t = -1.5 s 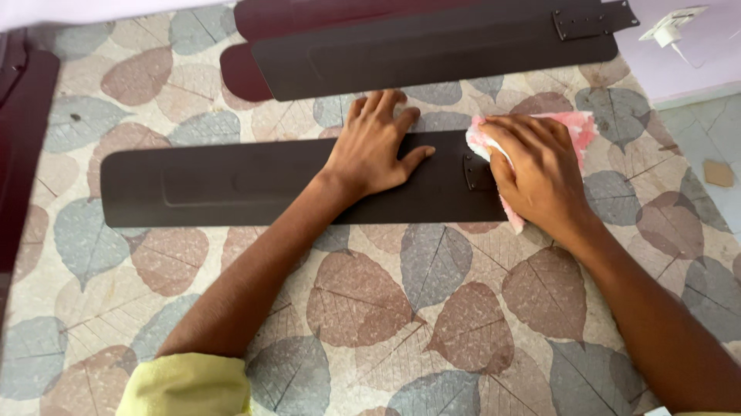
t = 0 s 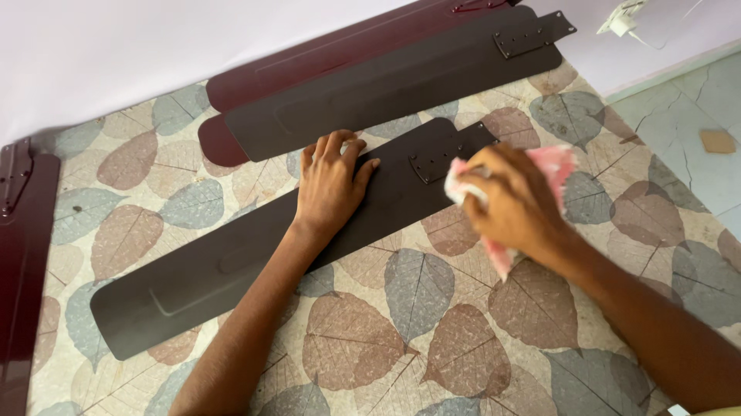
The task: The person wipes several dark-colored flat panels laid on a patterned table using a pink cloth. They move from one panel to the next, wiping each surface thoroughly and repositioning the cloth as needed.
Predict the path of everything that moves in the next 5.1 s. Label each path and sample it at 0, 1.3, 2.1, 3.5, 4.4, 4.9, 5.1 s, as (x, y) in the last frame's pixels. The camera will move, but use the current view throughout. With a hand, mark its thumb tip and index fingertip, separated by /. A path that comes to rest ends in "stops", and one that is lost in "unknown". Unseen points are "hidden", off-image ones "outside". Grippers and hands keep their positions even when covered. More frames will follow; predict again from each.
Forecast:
dark brown fan blade: (299, 232) (327, 240) (351, 235) (352, 237) (356, 234) stops
pink and white cloth: (515, 191) (482, 156) (432, 171) (416, 203) (403, 211) (397, 206) (435, 167)
left hand: (374, 162)/(362, 146) (384, 177)/(389, 163) (359, 170)/(372, 138) (353, 155)/(361, 138) (357, 145)/(362, 135) stops
right hand: (466, 189)/(460, 180) (461, 171)/(442, 160) (402, 216)/(382, 194) (406, 243)/(374, 226) (391, 260)/(361, 235) (382, 252)/(356, 234) (404, 187)/(384, 167)

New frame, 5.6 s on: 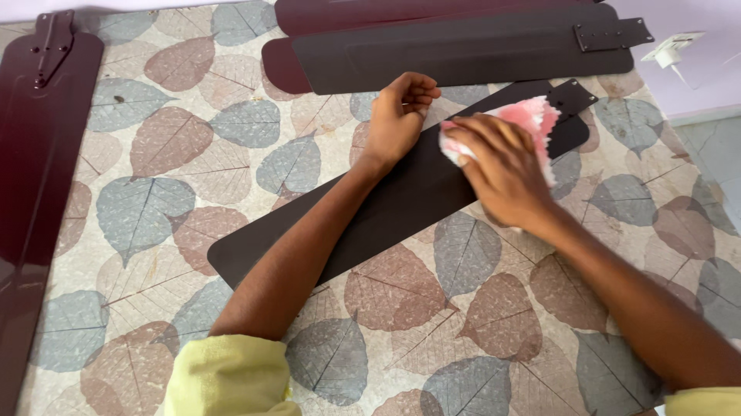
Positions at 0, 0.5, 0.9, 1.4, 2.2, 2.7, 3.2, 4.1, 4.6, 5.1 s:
dark brown fan blade: (405, 186) (405, 186) (404, 185) (404, 188) (446, 175) (441, 175) (439, 175) (451, 173) (454, 174) (451, 180)
pink and white cloth: (509, 136) (494, 148) (514, 131) (473, 141) (497, 152) (455, 163) (470, 164) (459, 176) (448, 182) (374, 192)
left hand: (421, 105)/(433, 86) (436, 113)/(433, 91) (438, 104)/(431, 91) (435, 88)/(431, 92) (365, 173)/(357, 151) (354, 168)/(351, 152) (354, 168)/(351, 152) (351, 168)/(355, 153) (308, 120)/(322, 110) (274, 100)/(309, 103)
right hand: (458, 156)/(449, 128) (448, 174)/(435, 149) (461, 150)/(456, 124) (422, 177)/(416, 148) (440, 178)/(439, 140) (429, 201)/(408, 184) (439, 194)/(423, 187) (424, 204)/(404, 185) (411, 210)/(392, 187) (338, 236)/(311, 207)

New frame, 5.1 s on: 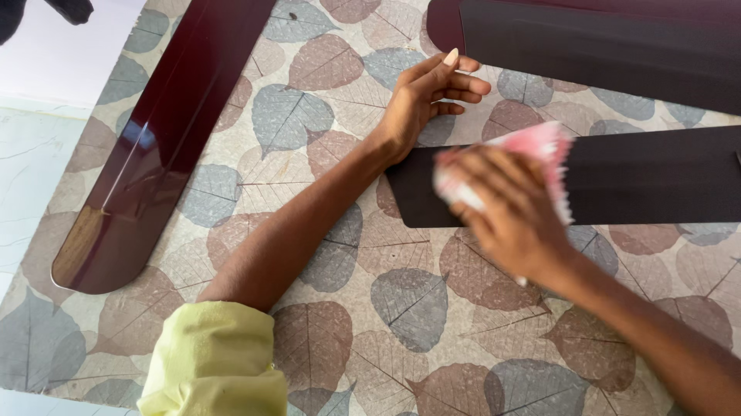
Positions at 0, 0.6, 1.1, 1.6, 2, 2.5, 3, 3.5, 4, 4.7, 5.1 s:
dark brown fan blade: (602, 179) (589, 180) (600, 181) (611, 178) (607, 173) (602, 172) (606, 171) (613, 168) (551, 156) (492, 141) (505, 140)
pink and white cloth: (515, 168) (453, 181) (481, 156) (524, 158) (556, 166) (542, 184) (642, 154) (698, 177) outside outside outside
left hand: (448, 53)/(474, 65) (432, 48)/(464, 61) (436, 47)/(468, 65) (489, 94)/(497, 89) (497, 127)/(493, 97) (487, 133)/(487, 97) (493, 135)/(488, 99) (584, 167)/(592, 129) (496, 152)/(514, 123) (658, 188)/(652, 144) (659, 189)/(653, 146)
right hand: (460, 200)/(447, 164) (420, 238)/(384, 217) (424, 180)/(412, 168) (464, 190)/(459, 152) (508, 202)/(498, 159) (504, 242)/(480, 207) (585, 167)/(571, 135) (620, 186)/(631, 142) (694, 171)/(707, 147) (713, 183)/(694, 167) (722, 206)/(708, 188)

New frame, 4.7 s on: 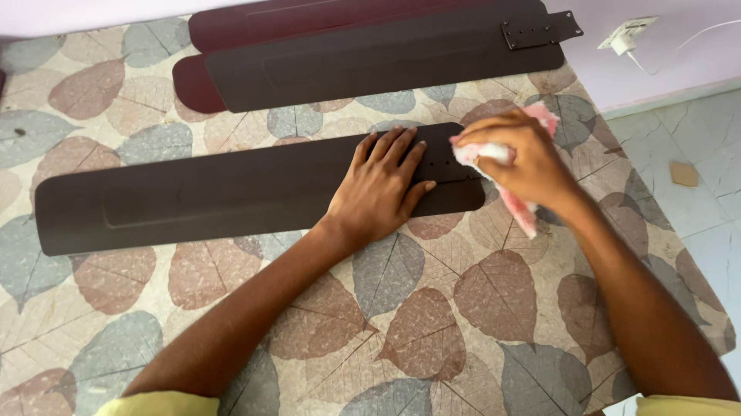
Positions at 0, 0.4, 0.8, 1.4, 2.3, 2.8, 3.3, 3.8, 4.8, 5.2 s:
pink and white cloth: (513, 150) (522, 153) (518, 150) (492, 161) (477, 168) (503, 158) (517, 163) (531, 198) (495, 190) (479, 167)
left hand: (433, 182)/(418, 141) (433, 182)/(420, 143) (435, 182)/(422, 141) (412, 172)/(423, 144) (398, 169)/(416, 142) (423, 181)/(421, 151) (417, 175)/(421, 152) (417, 171)/(420, 150) (406, 171)/(421, 150) (411, 168)/(424, 151)
right hand: (478, 157)/(459, 149) (489, 176)/(473, 165) (479, 179)/(462, 169) (457, 204)/(438, 180) (437, 203)/(423, 173) (464, 181)/(454, 153) (499, 195)/(482, 190) (502, 194)/(487, 191) (459, 212)/(440, 200) (446, 190)/(427, 185)

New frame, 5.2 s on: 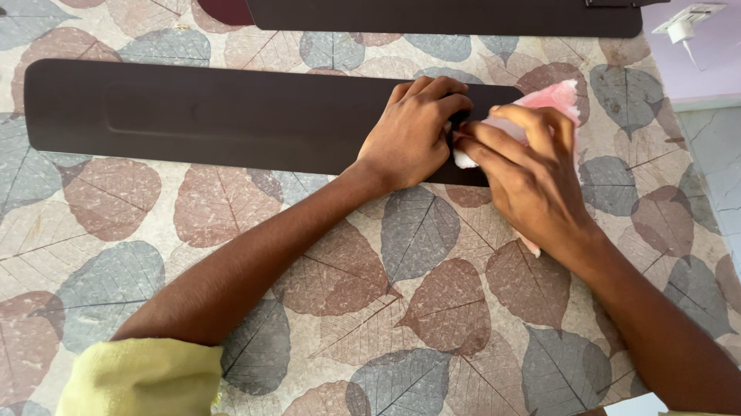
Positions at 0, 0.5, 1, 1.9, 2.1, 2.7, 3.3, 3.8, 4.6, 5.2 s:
dark brown fan blade: (295, 122) (306, 128) (307, 127) (304, 125) (307, 125) (332, 125) (340, 124) (333, 122) (314, 95) (337, 103)
pink and white cloth: (528, 133) (532, 151) (533, 153) (555, 156) (546, 156) (592, 158) (581, 139) (597, 157) (615, 158) (642, 114)
left hand: (448, 123)/(464, 107) (445, 144)/(478, 105) (447, 146)/(477, 98) (442, 146)/(476, 99) (442, 144)/(476, 98) (449, 143)/(480, 100) (468, 146)/(474, 105) (466, 143)/(465, 106) (474, 86)/(454, 24) (517, 121)/(509, 63)
right hand: (484, 154)/(464, 145) (494, 153)/(479, 144) (485, 160)/(475, 150) (507, 145)/(507, 132) (493, 148)/(489, 127) (553, 144)/(535, 127) (531, 140)/(525, 128) (568, 126)/(564, 117) (565, 152)/(593, 116) (574, 102)/(588, 83)

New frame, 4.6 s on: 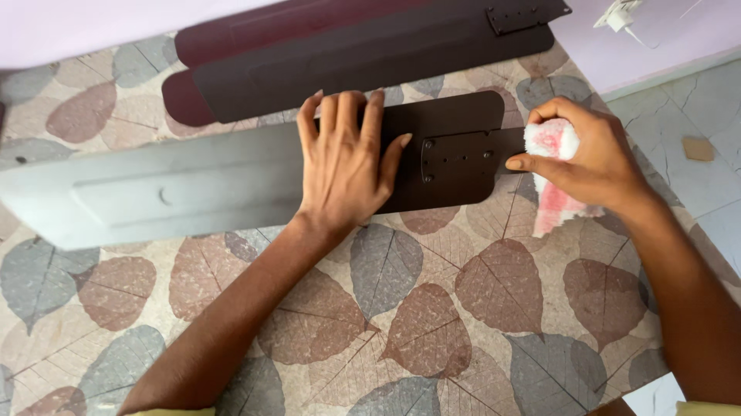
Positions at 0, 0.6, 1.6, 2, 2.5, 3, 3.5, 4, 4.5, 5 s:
dark brown fan blade: (278, 173) (292, 178) (357, 150) (344, 153) (341, 151) (336, 155) (341, 155) (392, 147) (411, 144) (405, 142)
pink and white cloth: (558, 164) (545, 131) (545, 99) (477, 102) (554, 90) (522, 89) (456, 108) (551, 84) (462, 106) (506, 98)
left hand: (404, 137)/(375, 94) (449, 157)/(425, 114) (380, 107)/(351, 117) (370, 102)/(350, 119) (365, 102)/(343, 122) (356, 101)/(338, 121) (356, 102)/(338, 120) (338, 87)/(318, 109) (324, 89)/(313, 117) (322, 90)/(313, 110)
right hand: (512, 168)/(529, 132) (480, 135)/(497, 113) (486, 41)/(495, 90) (390, 89)/(399, 88) (495, 41)/(506, 72) (475, 51)/(479, 69) (382, 99)/(393, 92) (504, 51)/(521, 83) (387, 104)/(403, 84) (446, 78)/(459, 73)

